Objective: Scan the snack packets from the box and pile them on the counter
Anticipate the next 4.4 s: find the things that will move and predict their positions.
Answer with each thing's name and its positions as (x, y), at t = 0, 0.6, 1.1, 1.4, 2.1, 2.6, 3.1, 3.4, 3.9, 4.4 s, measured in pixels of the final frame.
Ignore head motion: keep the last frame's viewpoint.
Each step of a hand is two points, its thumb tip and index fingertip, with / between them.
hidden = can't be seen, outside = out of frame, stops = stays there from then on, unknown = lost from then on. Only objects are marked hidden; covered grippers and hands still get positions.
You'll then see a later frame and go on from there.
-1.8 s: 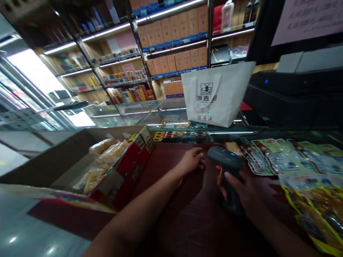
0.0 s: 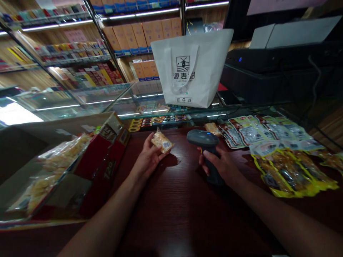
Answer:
handheld barcode scanner: (207, 148) (203, 148) (198, 152) (198, 151) (199, 150) (202, 149) (205, 151) stops
clear-wrapped golden snack packet: (162, 142) (162, 139) (163, 139) (163, 138) (188, 130) (199, 128) stops
clear-wrapped golden snack packet: hidden hidden hidden hidden hidden hidden hidden hidden (70, 146) (47, 117)
left hand: (162, 146)/(156, 134) (154, 141)/(151, 139) (155, 142)/(150, 140) (156, 142)/(151, 140) (184, 131)/(181, 131) (197, 124)/(194, 123) (192, 129)/(190, 129) (138, 146)/(142, 138) (73, 156)/(68, 156) (63, 131)/(57, 121)
right hand: (202, 151)/(199, 152) (200, 155)/(200, 162) (196, 160)/(198, 164) (196, 160)/(199, 165) (198, 158)/(200, 164) (200, 155)/(200, 163) (201, 155)/(201, 164) (201, 156)/(201, 165) (201, 158)/(197, 158) (200, 156)/(198, 159)

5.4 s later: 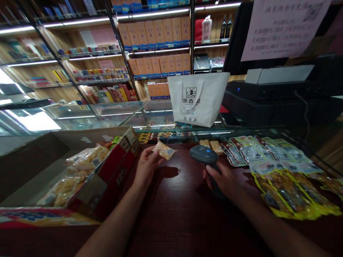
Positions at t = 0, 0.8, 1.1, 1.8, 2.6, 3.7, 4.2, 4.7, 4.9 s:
handheld barcode scanner: (207, 162) (201, 167) (201, 167) (200, 167) (209, 162) (212, 167) (212, 166) (212, 163) (211, 163)
clear-wrapped golden snack packet: (165, 151) (169, 152) (169, 152) (176, 153) (215, 139) (217, 143) stops
clear-wrapped golden snack packet: hidden hidden hidden hidden hidden hidden (95, 152) (166, 152) (170, 156)
left hand: (160, 151)/(156, 149) (161, 153)/(158, 153) (162, 154)/(158, 153) (171, 151)/(169, 150) (213, 133)/(209, 135) (104, 148)/(101, 147) (100, 156)/(90, 157) (169, 158)/(159, 144) (170, 158)/(162, 152)
right hand: (204, 166)/(205, 174) (200, 174)/(202, 180) (201, 174)/(202, 180) (199, 174)/(201, 179) (210, 168)/(201, 168) (210, 168)/(203, 169) (210, 168)/(203, 169) (211, 165)/(205, 167) (208, 164)/(203, 166)

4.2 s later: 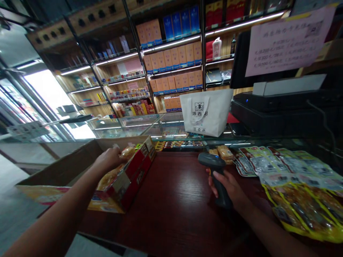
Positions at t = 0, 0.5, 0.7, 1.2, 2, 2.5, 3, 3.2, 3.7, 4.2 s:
handheld barcode scanner: (215, 171) (216, 168) (215, 168) (213, 170) (207, 172) (207, 171) (206, 172) (206, 173) (208, 171) (212, 172)
clear-wrapped golden snack packet: (126, 153) (175, 156) (179, 160) (180, 160) (179, 157) (180, 157) (185, 159) (197, 151) (215, 149) (212, 152)
left hand: (128, 158)/(121, 158) (179, 162)/(172, 150) (180, 162)/(174, 158) (175, 160)/(173, 161) (172, 158)/(170, 160) (172, 158)/(170, 160) (179, 159)/(177, 160) (191, 150)/(189, 151) (208, 145)/(207, 144) (178, 162)/(178, 157)
right hand: (212, 172)/(208, 174) (213, 169)/(210, 172) (212, 169)/(209, 171) (209, 173)/(210, 177) (205, 178)/(208, 185) (205, 176)/(208, 184) (203, 178)/(206, 184) (205, 177)/(206, 184) (208, 173)/(205, 177) (210, 174)/(206, 176)

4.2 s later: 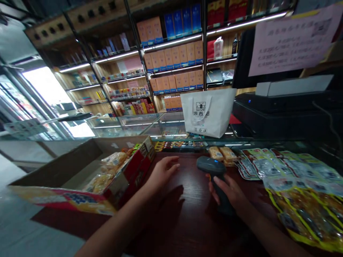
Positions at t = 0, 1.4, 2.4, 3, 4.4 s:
clear-wrapped golden snack packet: hidden (178, 160) (179, 160) (179, 160) (205, 156)
left hand: (179, 163)/(179, 158) (182, 166)/(181, 162) (175, 160)/(175, 159) (175, 160)/(174, 158) (183, 158)/(181, 151)
right hand: (213, 176)/(209, 178) (211, 175)/(213, 181) (209, 179)/(212, 189) (209, 181)/(212, 190) (210, 182)/(209, 185)

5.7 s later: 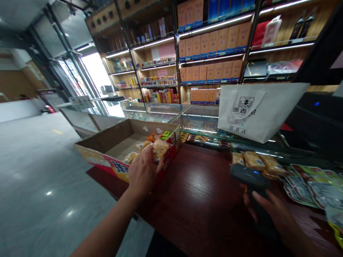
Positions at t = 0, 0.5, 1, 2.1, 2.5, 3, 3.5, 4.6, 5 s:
handheld barcode scanner: (254, 188) (253, 187) (254, 184) (250, 181) (251, 181) (248, 180) (248, 180) (248, 185) (247, 185)
clear-wrapped golden snack packet: (160, 148) (153, 143) (202, 153) (211, 154) (211, 153) (215, 154) (224, 151) stops
left hand: (164, 158)/(156, 146) (153, 152)/(145, 141) (209, 163)/(197, 144) (209, 156)/(201, 150) (208, 156)/(201, 150) (212, 153)/(207, 147) (224, 149)/(223, 146) (152, 141)/(148, 136) (149, 132)/(145, 132)

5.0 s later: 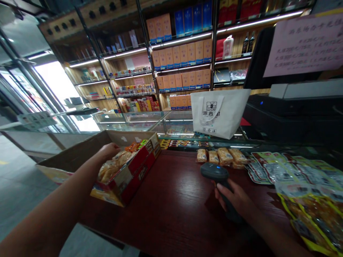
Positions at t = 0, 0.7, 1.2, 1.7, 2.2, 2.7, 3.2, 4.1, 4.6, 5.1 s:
clear-wrapped golden snack packet: (120, 154) (154, 142) (185, 162) (189, 163) (184, 163) (188, 159) (189, 159) (214, 149) (212, 153) (212, 153)
left hand: (125, 146)/(119, 148) (150, 142)/(150, 142) (181, 159)/(189, 159) (187, 162)/(190, 160) (182, 156)/(186, 157) (185, 160)/(183, 157) (187, 161)/(184, 156) (216, 147)/(210, 146) (198, 150)/(198, 146) (126, 142)/(122, 144)
right hand: (216, 183)/(215, 187) (216, 182)/(214, 186) (217, 182)/(217, 188) (217, 181)/(217, 186) (216, 181)/(216, 185) (218, 181)/(219, 191) (218, 181)/(219, 191) (219, 179)/(216, 182) (219, 181)/(219, 189) (218, 183)/(218, 196)

